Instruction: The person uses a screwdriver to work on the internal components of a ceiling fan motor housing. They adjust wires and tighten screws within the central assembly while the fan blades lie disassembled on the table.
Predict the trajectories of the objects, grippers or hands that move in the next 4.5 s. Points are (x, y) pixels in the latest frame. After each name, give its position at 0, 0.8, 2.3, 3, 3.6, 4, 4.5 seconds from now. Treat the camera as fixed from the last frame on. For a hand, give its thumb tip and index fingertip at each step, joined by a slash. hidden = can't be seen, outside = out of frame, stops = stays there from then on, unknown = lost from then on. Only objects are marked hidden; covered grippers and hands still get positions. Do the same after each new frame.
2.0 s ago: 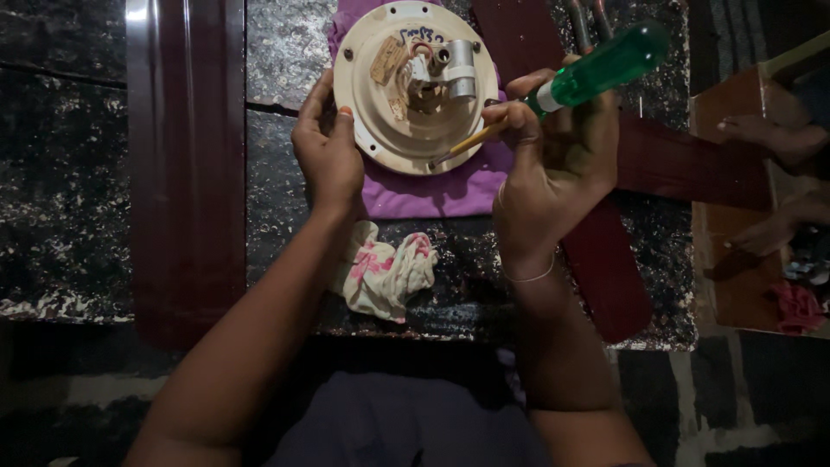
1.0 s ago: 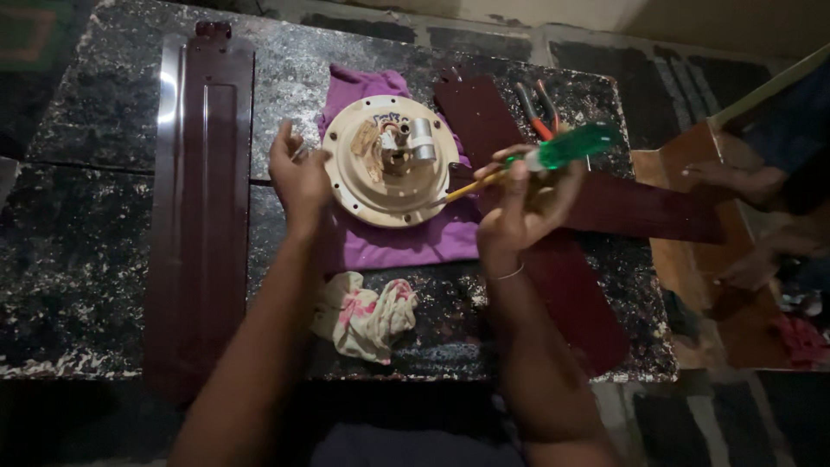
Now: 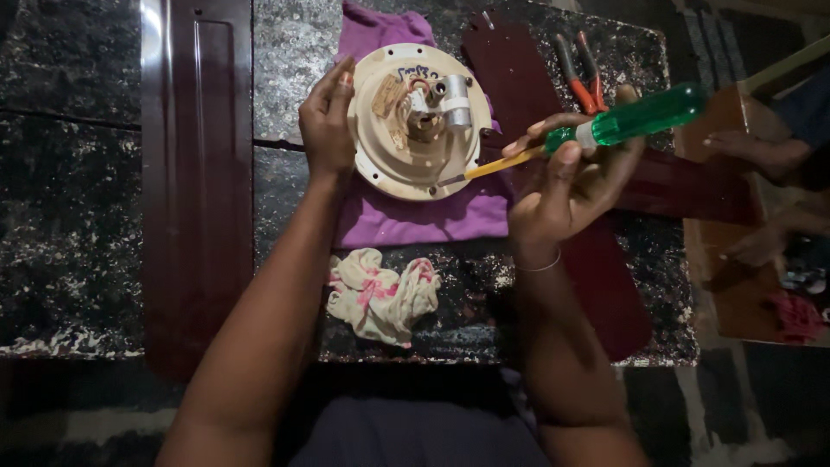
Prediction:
large screwdriver with green handle and yellow shaft: (581, 136) (561, 135) (528, 128) outside outside stops
left hand: (344, 80)/(348, 57) (351, 81)/(356, 63) (343, 83)/(352, 60) (327, 63)/(359, 49) (357, 79)/(365, 51) stops
right hand: (575, 141)/(630, 98) (549, 141)/(603, 93) (503, 137)/(546, 95) (483, 3)/outside (402, 4)/outside (406, 2)/outside outside

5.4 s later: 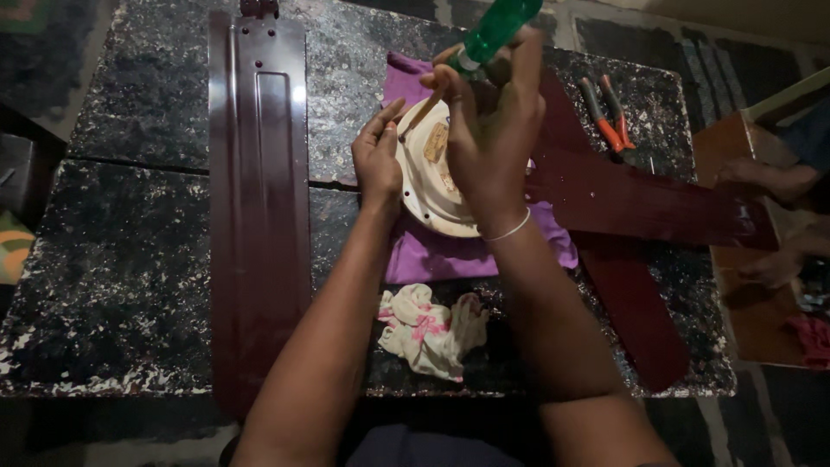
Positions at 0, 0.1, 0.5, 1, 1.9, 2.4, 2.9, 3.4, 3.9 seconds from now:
large screwdriver with green handle and yellow shaft: (467, 60) (470, 56) (471, 54) (461, 60) (467, 61) (465, 71) (472, 70) (464, 75) (445, 74)
right hand: (437, 62)/(475, 43) (441, 58)/(479, 48) (453, 58)/outside (443, 68)/(450, 28) (474, 51)/outside (461, 55)/outside (465, 47)/(540, 4) (468, 73)/outside (436, 68)/(475, 12)

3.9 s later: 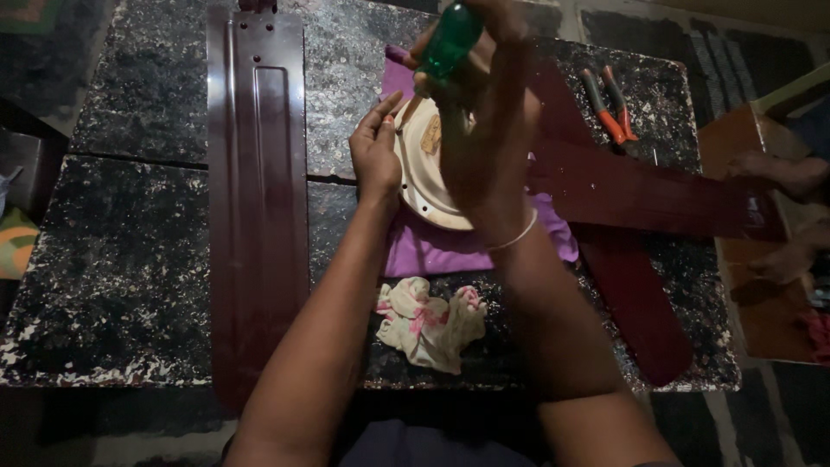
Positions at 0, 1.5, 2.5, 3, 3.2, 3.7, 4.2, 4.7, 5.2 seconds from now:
large screwdriver with green handle and yellow shaft: (438, 61) (604, 46) (602, 47) (604, 49) (607, 48) (602, 48) (600, 47) (603, 48) (597, 45)
right hand: (430, 56)/outside outside outside (624, 0)/outside (621, 5)/outside (621, 1)/outside (612, 3)/outside (614, 5)/outside (618, 18)/(658, 1)

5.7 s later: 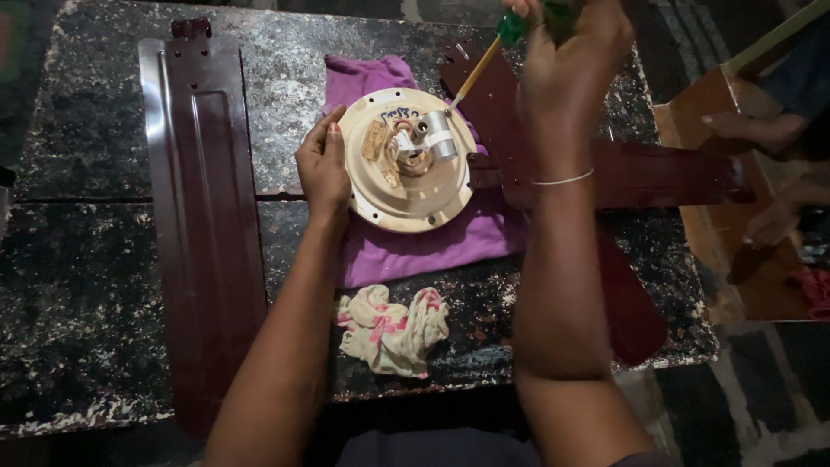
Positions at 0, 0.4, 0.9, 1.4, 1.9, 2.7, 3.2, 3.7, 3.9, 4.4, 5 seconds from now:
large screwdriver with green handle and yellow shaft: (510, 30) (516, 30) (537, 25) (690, 50) (710, 52) (744, 85) (545, 215) (495, 248) (492, 250) (487, 265) (473, 268)
right hand: outside outside outside (701, 35)/outside (707, 45)/outside outside/(808, 46) (587, 206)/(630, 190) (524, 250)/(552, 242) (515, 260)/(537, 252) (517, 270)/(536, 249) (613, 131)/(640, 123)

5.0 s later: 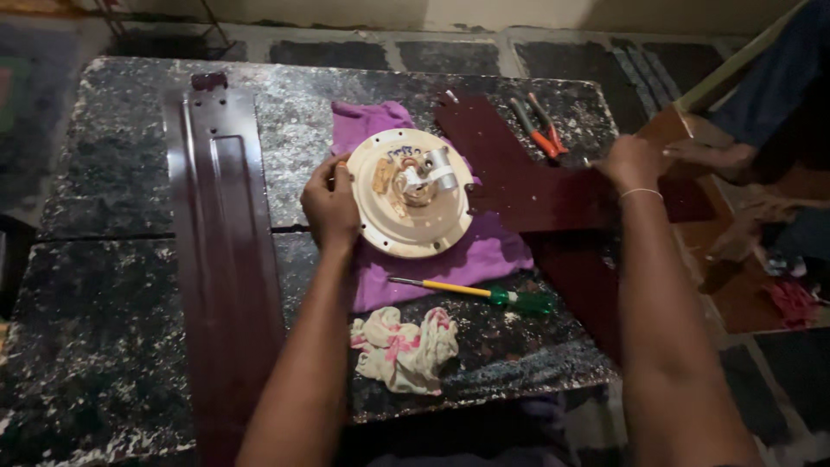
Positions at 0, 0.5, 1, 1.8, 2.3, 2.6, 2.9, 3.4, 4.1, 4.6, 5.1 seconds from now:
small thin screwdriver with dark green handle: (590, 163) (593, 161) (592, 144) (467, 210) (459, 183) (467, 182) (472, 201) stops
left hand: (340, 163)/(346, 154) (342, 166)/(348, 156) (341, 164)/(346, 155) (397, 189)/(385, 153) (412, 196)/(404, 169) stops
right hand: (594, 162)/(617, 154) (593, 157)/(610, 151) (591, 105)/(594, 111) (475, 198)/(469, 186) (469, 207)/(462, 181) (475, 200)/(470, 177) (468, 206)/(467, 190) (467, 206)/(477, 209) stops

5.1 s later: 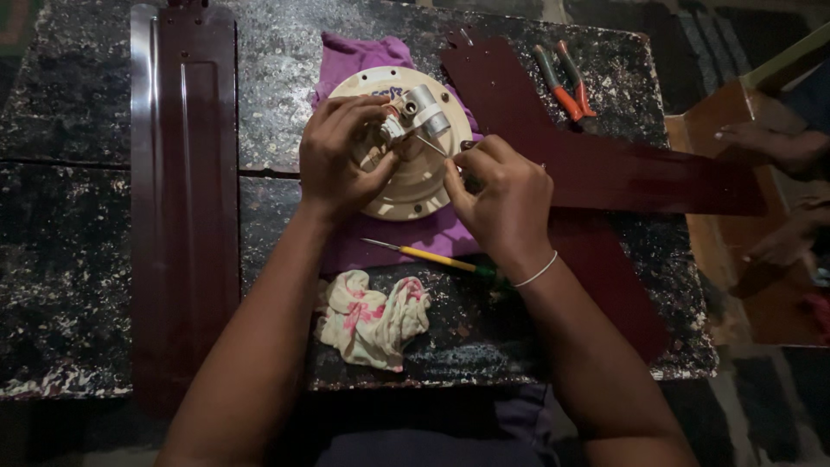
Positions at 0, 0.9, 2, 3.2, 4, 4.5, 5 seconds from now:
small thin screwdriver with dark green handle: (451, 160) (451, 160) (451, 156) (446, 151) (449, 158) (452, 168) (437, 173)
left hand: (391, 152)/(385, 116) (391, 155)/(383, 122) (391, 151)/(385, 117) (388, 152)/(383, 114) (385, 151)/(383, 110) (391, 142)/(390, 86) (395, 133)/(391, 94)
right hand: (446, 164)/(458, 169) (448, 164)/(458, 170) (460, 173)/(456, 157) (462, 172)/(452, 143) (449, 166)/(451, 157) (453, 175)/(454, 167) (439, 180)/(441, 175)

